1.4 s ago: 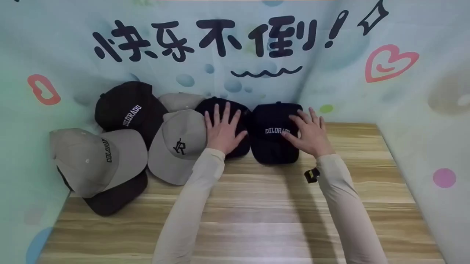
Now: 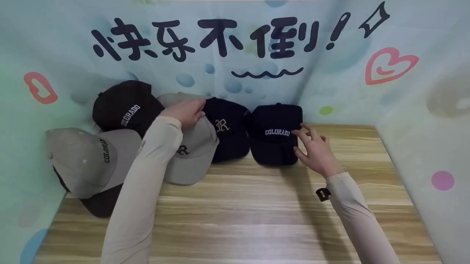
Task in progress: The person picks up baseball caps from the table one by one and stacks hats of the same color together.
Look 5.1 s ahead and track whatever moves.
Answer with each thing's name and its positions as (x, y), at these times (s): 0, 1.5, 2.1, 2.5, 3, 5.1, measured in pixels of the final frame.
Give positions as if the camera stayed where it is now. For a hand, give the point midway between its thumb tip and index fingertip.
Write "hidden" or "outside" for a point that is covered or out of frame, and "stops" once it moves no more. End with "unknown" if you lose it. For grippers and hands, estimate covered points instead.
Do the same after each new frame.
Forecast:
beige cap with R logo: (189, 147) (215, 174) (238, 190) (241, 190) (244, 186) (242, 183)
left hand: (201, 109) (223, 140) (258, 152) (260, 149) (262, 143) (63, 129)
right hand: (292, 134) (284, 147) (275, 163) (271, 182) (255, 212) (253, 210)

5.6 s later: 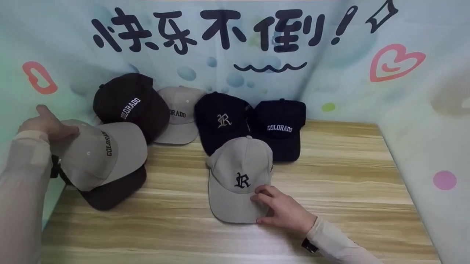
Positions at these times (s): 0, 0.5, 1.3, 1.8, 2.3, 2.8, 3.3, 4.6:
beige COLORADO cap: (101, 153) (110, 149) (131, 156) (155, 150) (170, 165) (204, 191) (243, 194) (239, 184)
left hand: (56, 113) (90, 102) (124, 117) (146, 119) (167, 135) (198, 158) (247, 161) (248, 140)
right hand: (253, 205) (253, 204) (252, 203) (252, 202) (252, 202) (262, 190) (284, 174) (250, 218)

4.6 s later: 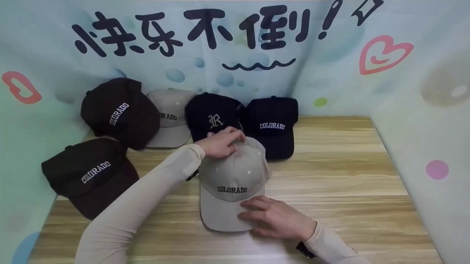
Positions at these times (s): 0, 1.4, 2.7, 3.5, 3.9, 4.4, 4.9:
beige COLORADO cap: (170, 117) (173, 116) (171, 133) (162, 134) (162, 130) (157, 124) (156, 120)
left hand: (240, 140) (178, 111) (168, 106) (158, 97) (158, 95) (155, 90) (156, 87)
right hand: (246, 218) (246, 209) (246, 208) stops

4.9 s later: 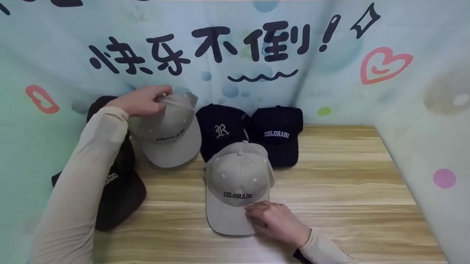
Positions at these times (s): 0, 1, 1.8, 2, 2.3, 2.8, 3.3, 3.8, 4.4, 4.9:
beige COLORADO cap: (167, 129) (201, 185) (241, 204) (240, 200) (238, 201) (238, 201) (240, 202) (254, 207) (286, 206) (303, 202)
left hand: (166, 99) (205, 148) (248, 165) (246, 160) (242, 159) (198, 152) (201, 156) (204, 159) (222, 158) (220, 158)
right hand: (250, 214) (272, 198) (282, 194) (274, 198) (264, 194) (238, 191) (238, 192) (252, 195) (287, 194) (308, 190)

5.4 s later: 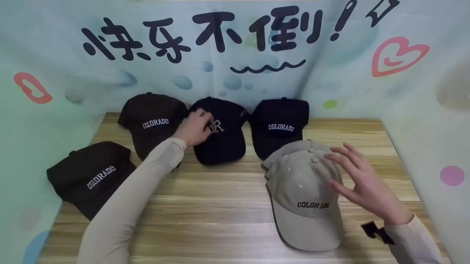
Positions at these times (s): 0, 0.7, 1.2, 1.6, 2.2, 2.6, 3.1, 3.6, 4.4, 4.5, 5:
navy cap with R logo: (218, 130) (221, 131) (219, 135) (217, 139) (218, 149) (214, 162) (233, 190) (229, 188) (226, 177) stops
left hand: (209, 121) (209, 93) (214, 103) (213, 109) (220, 126) (230, 128) (236, 152) (230, 144) (225, 129) (223, 129) (210, 132)
right hand: (325, 164) (320, 138) (321, 128) (323, 123) (322, 126) (323, 127) (318, 127) (312, 126) (320, 118) (320, 116) (309, 107)

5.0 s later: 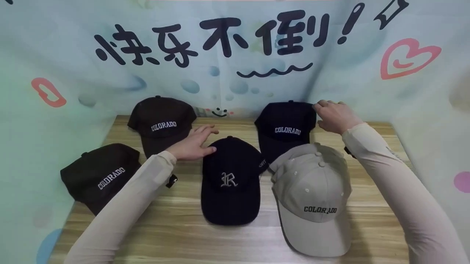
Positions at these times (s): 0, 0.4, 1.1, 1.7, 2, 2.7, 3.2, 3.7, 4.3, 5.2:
navy COLORADO cap: (286, 130) (285, 130) (281, 132) (276, 122) (275, 121) (273, 115) (275, 109) (265, 134) (237, 187) (232, 191)
left hand: (217, 135) (220, 138) (222, 139) (224, 136) (225, 135) (225, 135) (224, 135) (216, 134) (174, 128) (177, 145)
right hand: (316, 111) (297, 105) (283, 105) (275, 94) (274, 90) (271, 85) (280, 77) (271, 103) (238, 156) (224, 148)

